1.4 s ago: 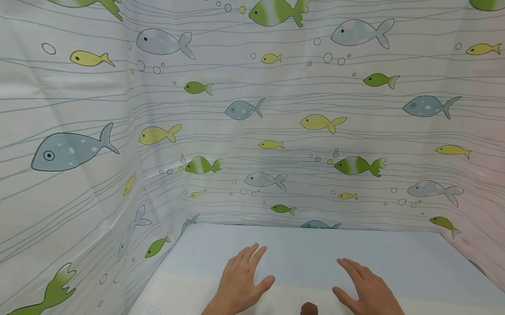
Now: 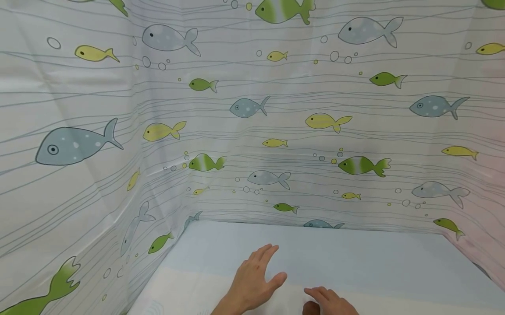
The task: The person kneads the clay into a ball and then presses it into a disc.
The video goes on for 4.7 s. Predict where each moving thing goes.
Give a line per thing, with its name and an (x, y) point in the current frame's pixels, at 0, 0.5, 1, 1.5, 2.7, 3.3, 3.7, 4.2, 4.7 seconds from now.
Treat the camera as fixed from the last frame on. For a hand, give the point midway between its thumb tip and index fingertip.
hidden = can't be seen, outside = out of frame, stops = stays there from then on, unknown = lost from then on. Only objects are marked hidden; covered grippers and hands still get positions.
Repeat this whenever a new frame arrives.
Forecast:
brown lump of clay: (311, 309) (314, 302) (317, 285) (315, 271) (312, 268) (316, 271) (316, 271) (312, 278) (295, 279)
left hand: (278, 261) (283, 259) (289, 255) (299, 250) (304, 235) (304, 245) (307, 251) (301, 250) (285, 238)
right hand: (301, 311) (305, 303) (307, 285) (304, 268) (315, 241) (326, 235) (329, 232) (319, 239) (298, 255)

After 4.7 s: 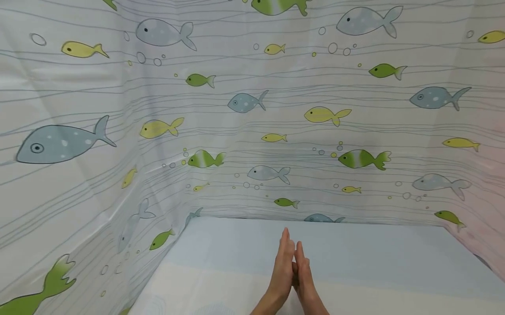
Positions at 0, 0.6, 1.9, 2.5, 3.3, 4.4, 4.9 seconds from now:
brown lump of clay: (294, 274) (296, 271) (304, 278) (294, 275) (299, 273) (297, 277) (296, 277)
left hand: (284, 233) (286, 240) (291, 243) (282, 234) (289, 243) (287, 240) (284, 236)
right hand: (297, 250) (309, 241) (305, 243) (299, 248) (309, 237) (301, 244) (299, 248)

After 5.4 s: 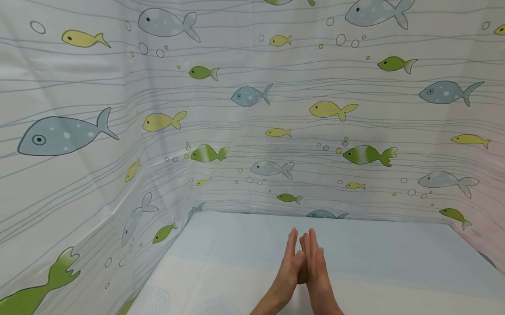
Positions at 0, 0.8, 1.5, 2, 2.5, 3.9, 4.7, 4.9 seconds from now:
brown lump of clay: (302, 270) (312, 271) (300, 273) (296, 269) (299, 272) (299, 261) (300, 257) (305, 261)
left hand: (294, 239) (305, 248) (289, 231) (285, 223) (290, 231) (289, 221) (290, 223) (294, 228)
right hand: (310, 237) (322, 229) (302, 242) (302, 249) (307, 244) (306, 237) (312, 234) (316, 230)

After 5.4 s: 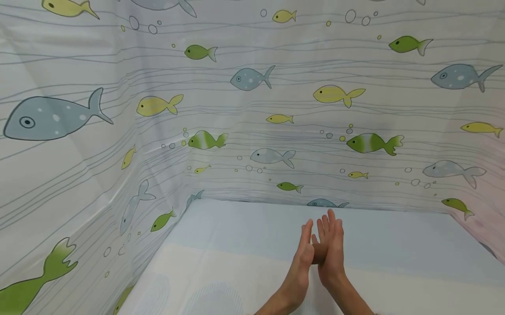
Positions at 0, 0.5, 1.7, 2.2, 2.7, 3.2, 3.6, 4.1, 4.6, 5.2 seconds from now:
brown lump of clay: (319, 253) (299, 251) (313, 253) (318, 252) (303, 253) (305, 251) (314, 255) (315, 253) (302, 249) (304, 252)
left hand: (306, 231) (286, 211) (303, 224) (307, 231) (292, 219) (294, 221) (303, 230) (303, 228) (290, 217) (292, 220)
right hand: (330, 215) (305, 230) (323, 219) (328, 216) (313, 231) (321, 227) (325, 222) (325, 221) (309, 227) (314, 228)

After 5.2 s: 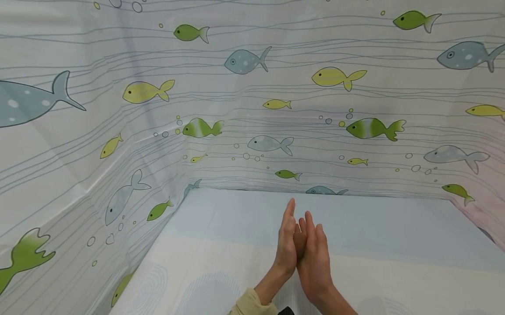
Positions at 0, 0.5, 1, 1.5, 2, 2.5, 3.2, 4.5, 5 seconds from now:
brown lump of clay: (300, 242) (313, 248) (315, 247) (304, 246) (298, 244) (301, 246) (313, 245) (298, 247) (309, 247)
left hand: (288, 210) (303, 223) (307, 227) (295, 213) (287, 209) (289, 215) (300, 223) (287, 214) (299, 223)
right hand: (310, 218) (320, 210) (322, 209) (306, 218) (308, 221) (309, 219) (322, 210) (310, 221) (322, 208)

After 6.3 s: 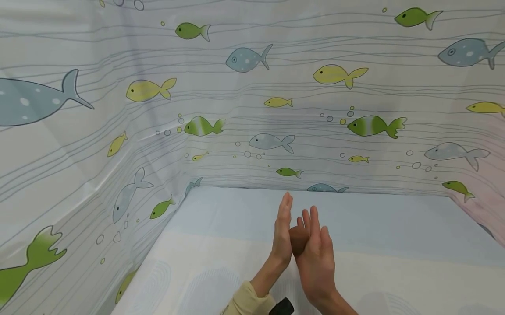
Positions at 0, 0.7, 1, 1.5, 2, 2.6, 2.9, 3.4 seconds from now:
brown lump of clay: (298, 240) (312, 245) (312, 245) (303, 246) (302, 243) (300, 246) (313, 245) (315, 246)
left hand: (282, 200) (301, 220) (299, 219) (285, 206) (285, 201) (286, 205) (299, 218) (306, 221)

